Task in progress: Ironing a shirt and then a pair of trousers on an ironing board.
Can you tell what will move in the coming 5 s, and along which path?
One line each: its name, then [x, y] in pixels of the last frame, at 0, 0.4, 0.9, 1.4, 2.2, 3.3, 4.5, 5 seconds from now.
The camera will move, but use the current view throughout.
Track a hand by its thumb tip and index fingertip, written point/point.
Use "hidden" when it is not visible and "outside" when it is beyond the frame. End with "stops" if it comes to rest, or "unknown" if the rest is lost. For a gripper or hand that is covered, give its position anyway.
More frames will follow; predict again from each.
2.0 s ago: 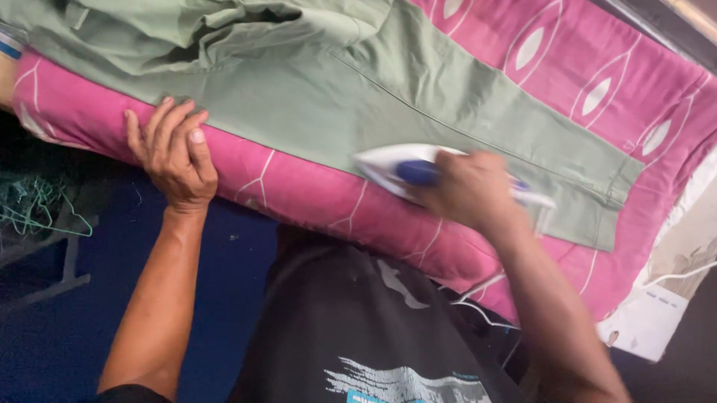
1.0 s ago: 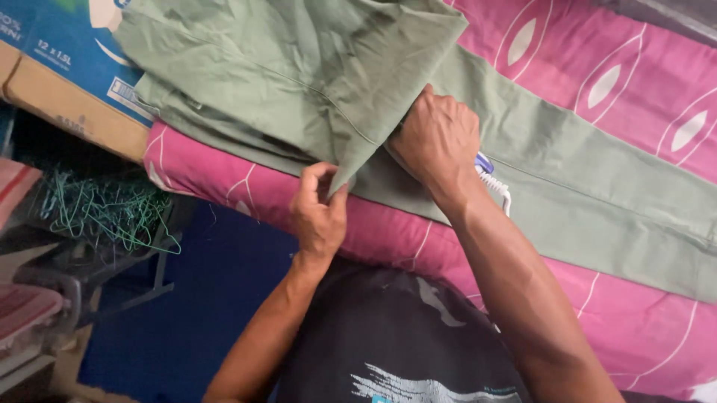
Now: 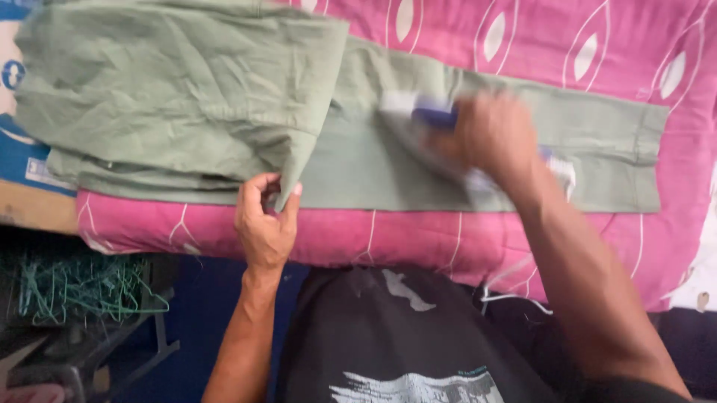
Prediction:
white and blue iron: [454, 137] [533, 110] [556, 157] [403, 144] [297, 80] [294, 84] [455, 104] [280, 60]
light green trousers: [314, 123] [322, 123] [334, 124] [297, 116] [237, 92] [277, 116] [291, 123] [272, 138]
left hand: [296, 187]/[276, 178] [320, 185]/[287, 166] [310, 61]/[290, 39] [225, 131]/[202, 119] outside outside outside outside
right hand: [422, 143]/[459, 128] [503, 100]/[549, 99] [534, 139]/[578, 154] [379, 145]/[421, 141] [274, 93]/[316, 88] [278, 91]/[318, 86] [432, 108]/[478, 111] [265, 81]/[301, 71]

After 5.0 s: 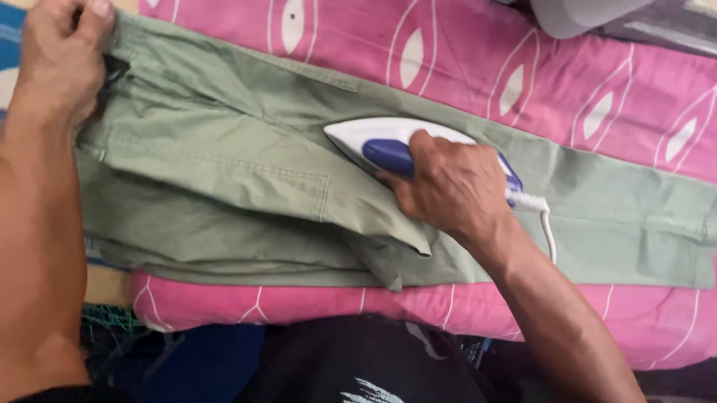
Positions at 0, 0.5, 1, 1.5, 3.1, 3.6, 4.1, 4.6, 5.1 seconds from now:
white and blue iron: [409, 154] [347, 127] [555, 174] [587, 221] [455, 145] [343, 93] [516, 125] [448, 205] [374, 129]
light green trousers: [342, 185] [332, 188] [375, 174] [382, 191] [358, 183] [329, 176] [340, 163] [369, 169] [368, 191]
left hand: [105, 3]/[110, 16] [122, 13]/[122, 22] [159, 16]/[145, 2] [253, 77]/[229, 66] [216, 65]/[215, 55] [174, 15]/[182, 36] [136, 20]/[125, 33] [315, 203]/[345, 197] [316, 174]/[338, 170]
right hand: [391, 176]/[434, 167] [332, 149]/[369, 128] [525, 177]/[576, 179] [573, 208]/[619, 234] [442, 170]/[479, 149] [330, 124]/[370, 88] [489, 125]/[543, 120] [435, 202]/[472, 208] [362, 147]/[399, 149]

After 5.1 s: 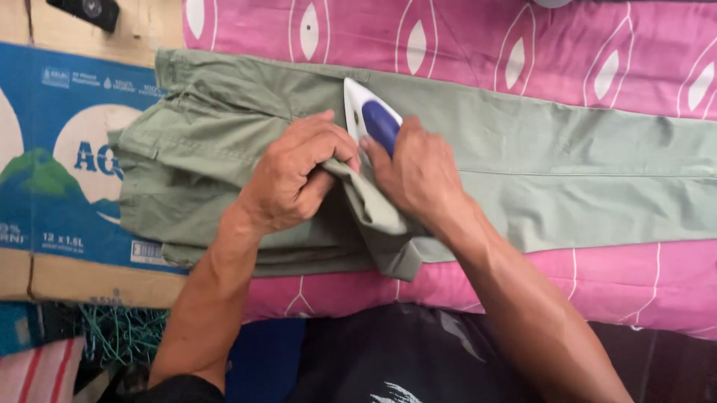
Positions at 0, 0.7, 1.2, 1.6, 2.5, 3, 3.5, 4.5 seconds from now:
white and blue iron: [379, 129] [550, 171] [435, 127] [382, 125] [534, 131] [606, 154] [443, 144] [695, 136]
light green trousers: [375, 185] [398, 178] [397, 182] [377, 188] [383, 178] [396, 183] [380, 191] [413, 150]
left hand: [325, 175]/[344, 167] [324, 78]/[304, 68] [316, 67]/[293, 65] [312, 70]/[285, 67] [219, 71]/[202, 67] [334, 80]/[319, 71] [331, 71]/[312, 69] [462, 243]/[434, 236]
right hand: [368, 147]/[406, 145] [533, 157]/[575, 169] [419, 150]/[450, 126] [379, 145]/[401, 122] [499, 148]/[541, 127] [582, 147]/[631, 157] [433, 148]/[471, 149] [655, 158]/[685, 122]

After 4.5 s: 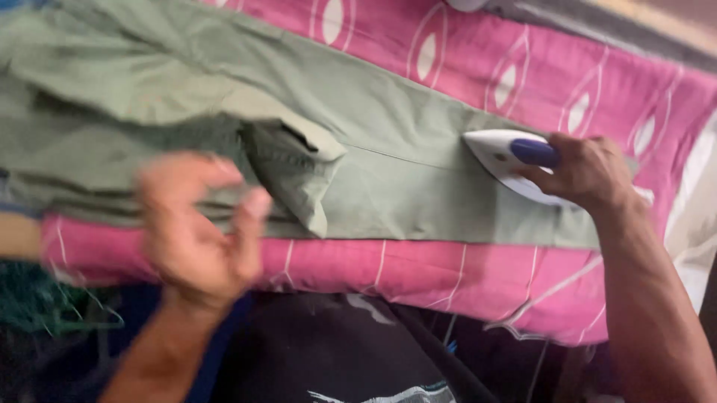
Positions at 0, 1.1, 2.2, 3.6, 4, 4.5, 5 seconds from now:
white and blue iron: [536, 163] [428, 113] [441, 134] [624, 166] [480, 165] [625, 206] [581, 199]
left hand: [281, 185]/[246, 168] [429, 213]/[386, 160] [416, 164]/[383, 124] [416, 192]/[387, 145] [414, 74]/[389, 31] [414, 61]/[385, 6] [420, 65]/[397, 56]
right hand: [506, 177]/[532, 153] [411, 124]/[446, 105] [422, 142]/[456, 134] [598, 149]/[630, 159] [474, 160]/[494, 168] [628, 182]/[631, 211] [589, 177]/[609, 202]

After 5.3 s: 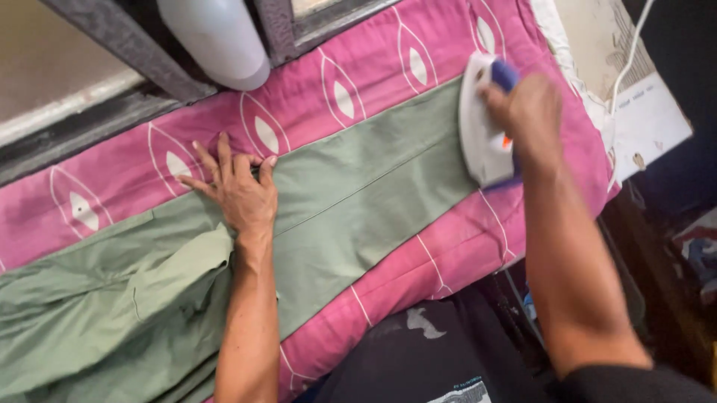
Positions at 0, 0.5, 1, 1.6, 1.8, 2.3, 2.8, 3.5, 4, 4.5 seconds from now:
white and blue iron: [493, 121] [433, 123] [369, 146] [435, 149] [320, 263] [441, 193] [477, 150] outside hidden hidden
light green trousers: [224, 263] [224, 263] [224, 263] [224, 263] [224, 263] [224, 263] [224, 263] [224, 263] [224, 263] [259, 206]
left hand: [277, 160]/[258, 166] [387, 307]/[349, 262] [401, 306]/[365, 277] [298, 334]/[269, 337] [239, 328]/[203, 332] [236, 308]/[211, 308] [304, 250]/[262, 269] [315, 303]/[288, 323] [170, 397]/outside outside
right hand: [477, 98]/[509, 108] [418, 130]/[440, 111] [356, 161]/[364, 120] [427, 162]/[443, 121] [316, 265]/[321, 225] [435, 210]/[447, 176] [446, 162]/[473, 137] outside unknown

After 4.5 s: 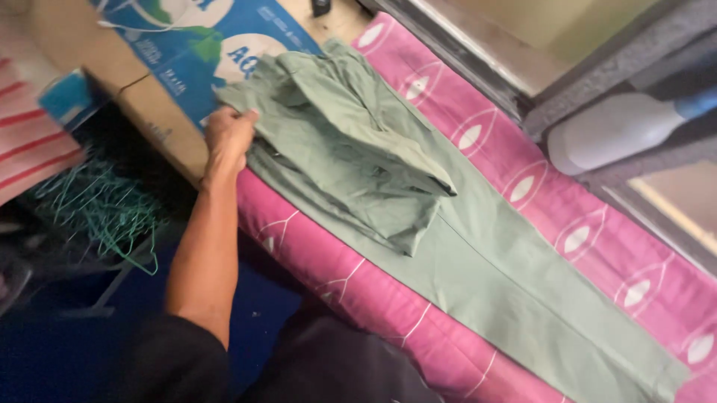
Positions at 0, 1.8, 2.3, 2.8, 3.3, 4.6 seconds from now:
light green trousers: [431, 207] [398, 241] [432, 227] [412, 234] [386, 212] [405, 242]
left hand: [255, 109]/[248, 114] [247, 43]/[233, 37] [252, 165]/[239, 136] [230, 163]/[230, 165] [268, 102]/[266, 98] [337, 84]/[337, 75]

